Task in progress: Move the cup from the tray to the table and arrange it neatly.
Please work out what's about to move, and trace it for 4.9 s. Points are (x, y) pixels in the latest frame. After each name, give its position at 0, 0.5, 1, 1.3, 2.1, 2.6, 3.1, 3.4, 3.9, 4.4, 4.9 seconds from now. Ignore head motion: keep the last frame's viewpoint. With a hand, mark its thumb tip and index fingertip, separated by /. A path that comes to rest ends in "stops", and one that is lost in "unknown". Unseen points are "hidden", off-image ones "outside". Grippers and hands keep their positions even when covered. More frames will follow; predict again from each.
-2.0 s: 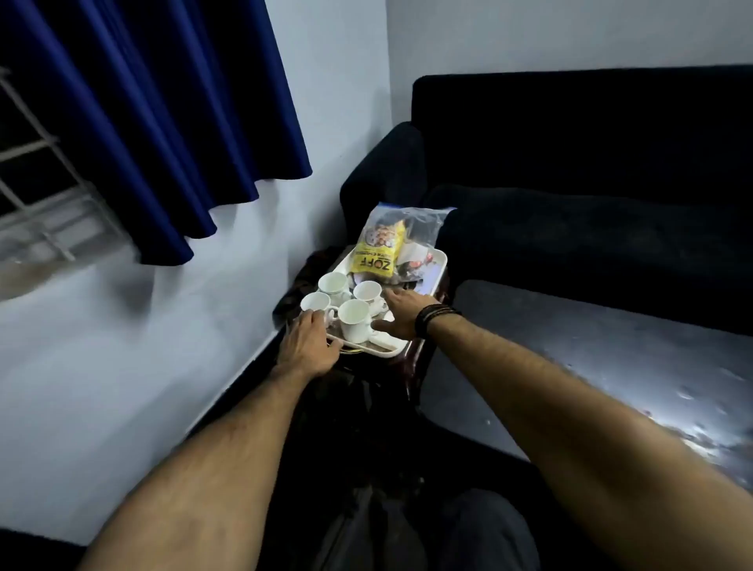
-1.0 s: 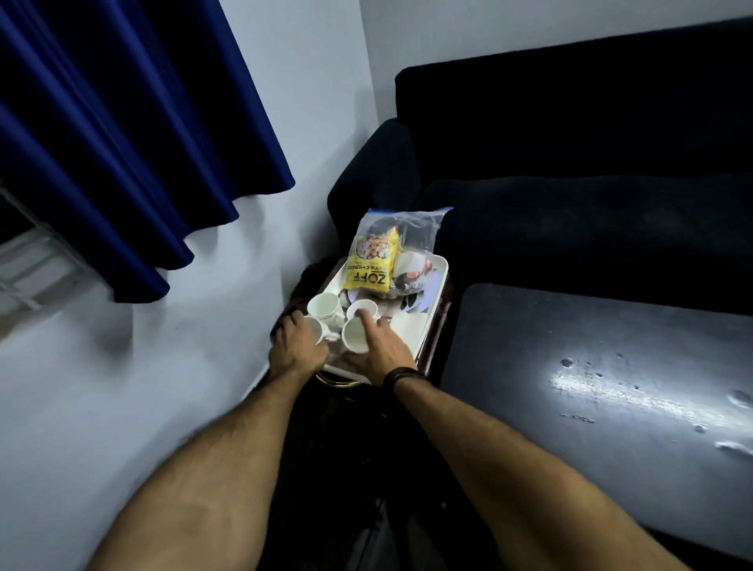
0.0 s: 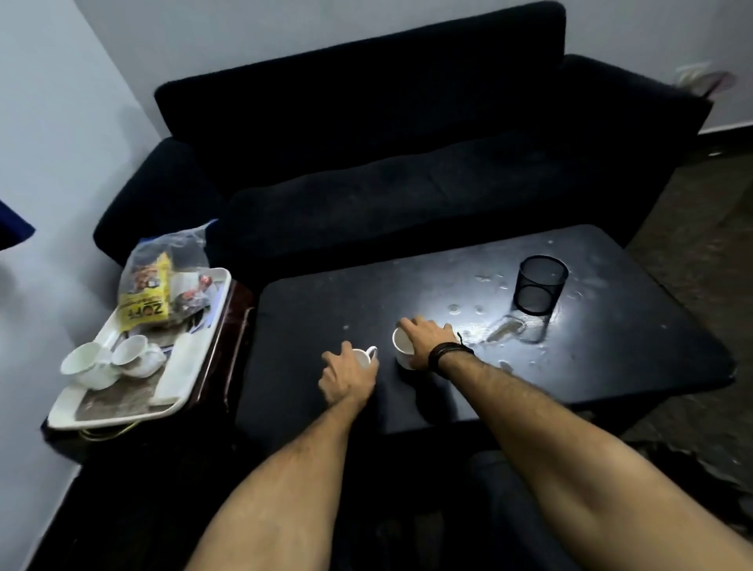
small white patterned cup: (362, 359) (374, 350) (384, 326) (382, 325) (375, 321) stops
large white mug: (405, 346) (410, 331) (414, 317) (416, 315) stops
pale greenish-white mug: (89, 365) (89, 365) (89, 365) (89, 365) (89, 365) (89, 365) (89, 365) (96, 360) (80, 369) (232, 342) (316, 369)
small white patterned cup: (136, 356) (136, 356) (136, 356) (136, 356) (136, 356) (136, 356) (136, 356) (128, 356) (124, 356) (268, 327) (360, 376)
left hand: (379, 352)/(348, 353) (391, 357)/(370, 340) (401, 339)/(377, 321) (402, 333)/(376, 319) (396, 331)/(365, 314) (289, 346)/(258, 329) (103, 393)/(73, 379) (102, 372)/(76, 349) (101, 376)/(78, 356) (246, 336)/(222, 327) (336, 386)/(304, 365)
right hand: (406, 359)/(402, 326) (400, 345)/(422, 319) (413, 330)/(414, 300) (409, 332)/(416, 301) (406, 333)/(433, 299) (322, 330)/(339, 300) (143, 386)/(162, 353) (110, 377)/(128, 338) (114, 366)/(117, 335) (250, 334)/(252, 314) (364, 388)/(341, 364)

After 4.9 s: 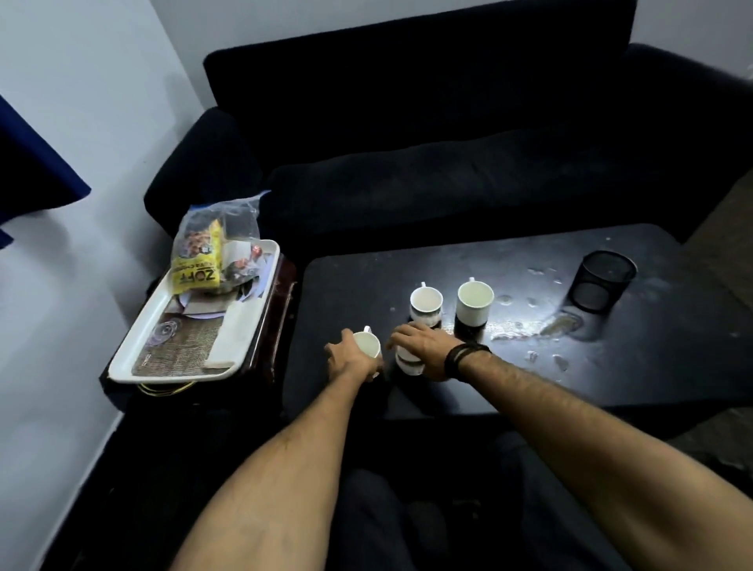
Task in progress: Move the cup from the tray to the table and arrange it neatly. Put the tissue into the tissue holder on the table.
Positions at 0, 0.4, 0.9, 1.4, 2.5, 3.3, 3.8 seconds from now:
pale greenish-white mug: (367, 347) (376, 352) (383, 299) (415, 248) (423, 268) stops
small white patterned cup: (409, 358) (409, 349) (436, 288) (472, 241) (460, 266) stops
left hand: (387, 365)/(354, 342) (394, 374)/(371, 338) (403, 315)/(369, 290) (428, 256)/(400, 239) (435, 278)/(416, 258) (401, 259)/(361, 247) (263, 328)/(226, 312)
right hand: (418, 370)/(394, 344) (393, 373)/(414, 341) (421, 303)/(436, 270) (460, 249)/(483, 218) (453, 274)/(463, 255) (407, 256)/(411, 224) (269, 325)/(275, 298)

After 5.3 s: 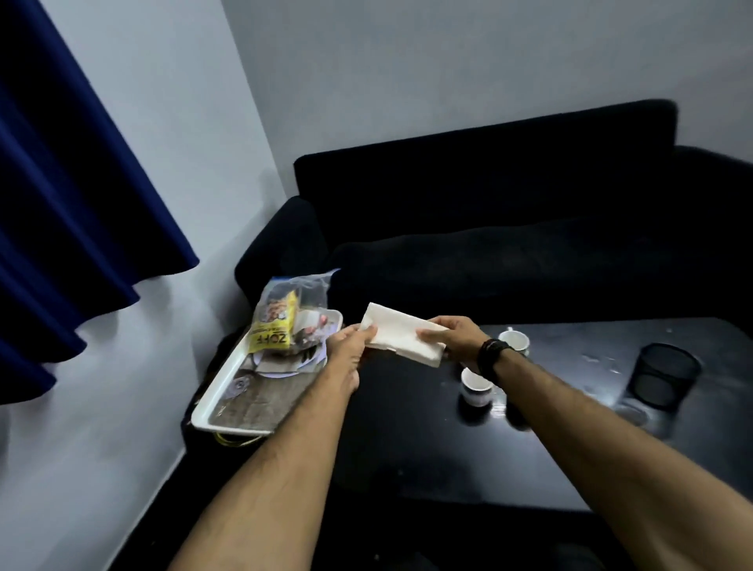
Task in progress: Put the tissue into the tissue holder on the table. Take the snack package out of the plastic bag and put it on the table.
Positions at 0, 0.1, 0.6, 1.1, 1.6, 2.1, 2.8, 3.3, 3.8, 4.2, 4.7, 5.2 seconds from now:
folded white tissue: (402, 333) (430, 328) (556, 358) (654, 359) (694, 340) (674, 342) (674, 356) stops
clear zip plastic bag: (292, 312) (292, 312) (292, 312) (292, 312) (292, 312) (292, 312) (292, 312) (292, 312) (292, 312) (296, 312) (298, 323) (382, 299)
yellow ZOFF snack packet: (273, 324) (273, 324) (273, 324) (273, 324) (273, 324) (273, 324) (273, 324) (273, 324) (273, 324) (273, 324) (275, 330) (356, 310)
left hand: (379, 329)/(375, 327) (404, 330)/(400, 328) (532, 329)/(547, 350) (641, 380)/(633, 377) (635, 395)/(610, 397) (630, 403)/(607, 405) (609, 398)/(587, 394) (467, 369)/(448, 354) (337, 375)/(303, 363) (328, 368)/(301, 367) (326, 370)/(304, 367) (320, 364)/(307, 367)
right hand: (416, 336)/(416, 332) (443, 335)/(440, 327) (601, 356)/(589, 349) (664, 346)/(671, 331) (715, 325)/(726, 306) (651, 338)/(694, 329) (664, 329)/(698, 305) (476, 366)/(475, 326) (347, 374)/(355, 338) (307, 342)/(324, 323) (289, 335)/(297, 333) (376, 322)/(379, 320)

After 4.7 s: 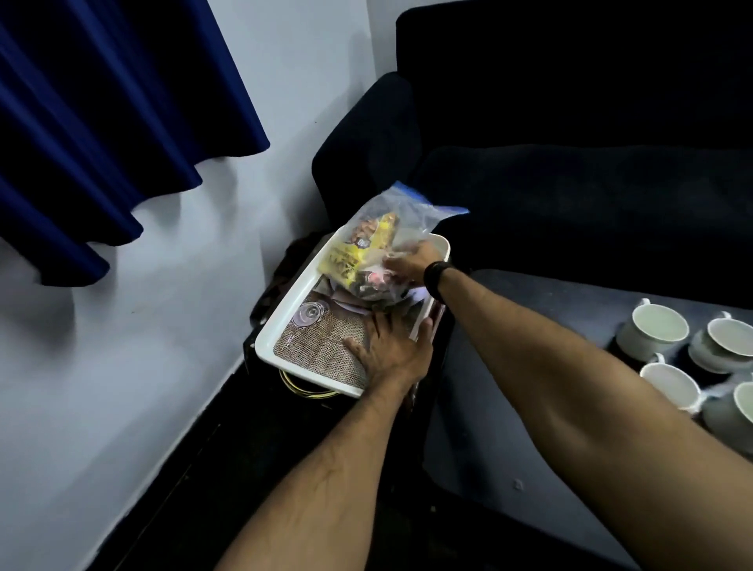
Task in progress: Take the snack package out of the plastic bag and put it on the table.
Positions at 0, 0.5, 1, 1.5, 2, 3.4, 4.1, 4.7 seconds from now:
clear zip plastic bag: (386, 244) (520, 232) (552, 335) (523, 354) (530, 370) (562, 418) (562, 419) (552, 404)
yellow ZOFF snack packet: (360, 248) (486, 244) hidden hidden hidden hidden (617, 470) (577, 402)
left hand: (425, 319)/(393, 305) (422, 311)/(399, 309) (650, 294)/(573, 327) (640, 336)/(574, 342) (609, 353)/(579, 360) (633, 397)/(611, 411) (648, 409)/(592, 411) (561, 345)/(524, 351)
right hand: (381, 262)/(389, 259) (525, 269)/(529, 267) (544, 417)/(544, 385) (546, 439)/(553, 400) (595, 470)/(585, 417) (654, 416)/(656, 434) (684, 391)/(675, 392) (708, 406)/(725, 388)

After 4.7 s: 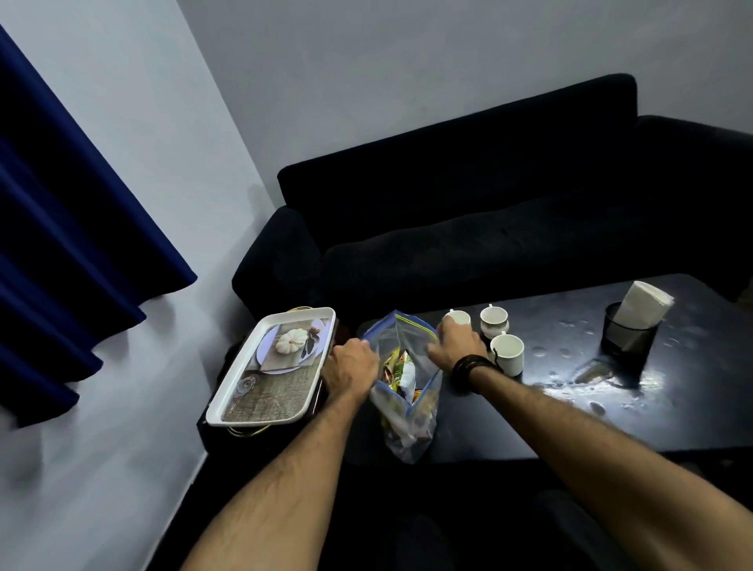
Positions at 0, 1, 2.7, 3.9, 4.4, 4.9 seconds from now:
clear zip plastic bag: (406, 386) (419, 395) (412, 385) (347, 360) (353, 347) (386, 359)
yellow ZOFF snack packet: (395, 371) hidden (402, 352) (423, 383) (413, 390) (413, 390)
orange and red snack packet: hidden hidden (370, 386) (317, 355) (326, 362) (358, 358)
left hand: (363, 339)/(356, 351) (368, 357)/(379, 392) (375, 352)/(375, 360) (324, 357)/(314, 366) (326, 366)/(318, 366) (354, 364)/(358, 368)
right hand: (431, 346)/(441, 337) (423, 374)/(421, 366) (405, 359)/(401, 365) (431, 388)/(445, 375) (419, 345)/(419, 336) (386, 362)/(396, 357)

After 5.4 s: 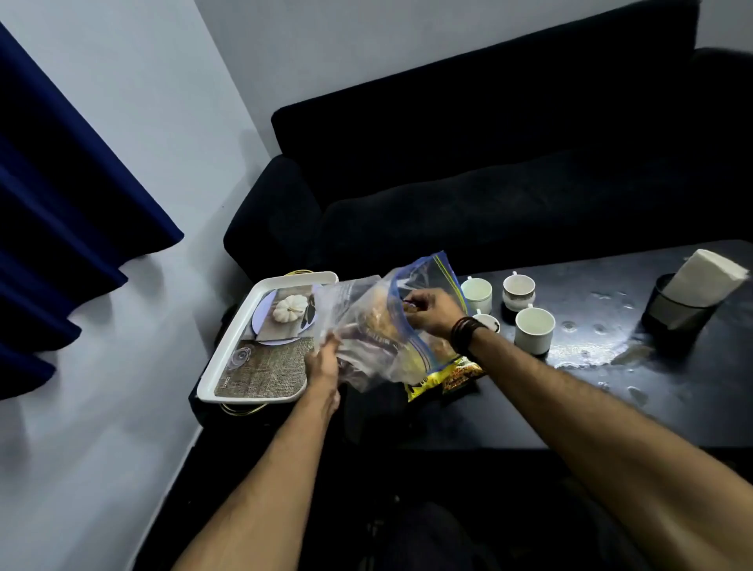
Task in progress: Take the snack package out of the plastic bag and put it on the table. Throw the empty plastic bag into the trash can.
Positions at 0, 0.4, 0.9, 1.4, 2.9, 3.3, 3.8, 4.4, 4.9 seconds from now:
clear zip plastic bag: (386, 324) (384, 312) (310, 329) (342, 311) (565, 257) (747, 306) outside outside outside
orange and red snack packet: (384, 323) (387, 306) (424, 308) (420, 324) (408, 318) (408, 318) (408, 318) (408, 318) hidden
left hand: (336, 335)/(344, 345) (326, 319)/(326, 337) (269, 346)/(274, 353) (299, 324)/(308, 330) (578, 299)/(581, 280) (728, 308)/outside outside outside outside
right hand: (396, 320)/(402, 320) (402, 289)/(409, 293) (434, 300)/(441, 313) (416, 299)/(431, 295) (571, 320)/(575, 259) (747, 325)/(722, 307) outside outside outside

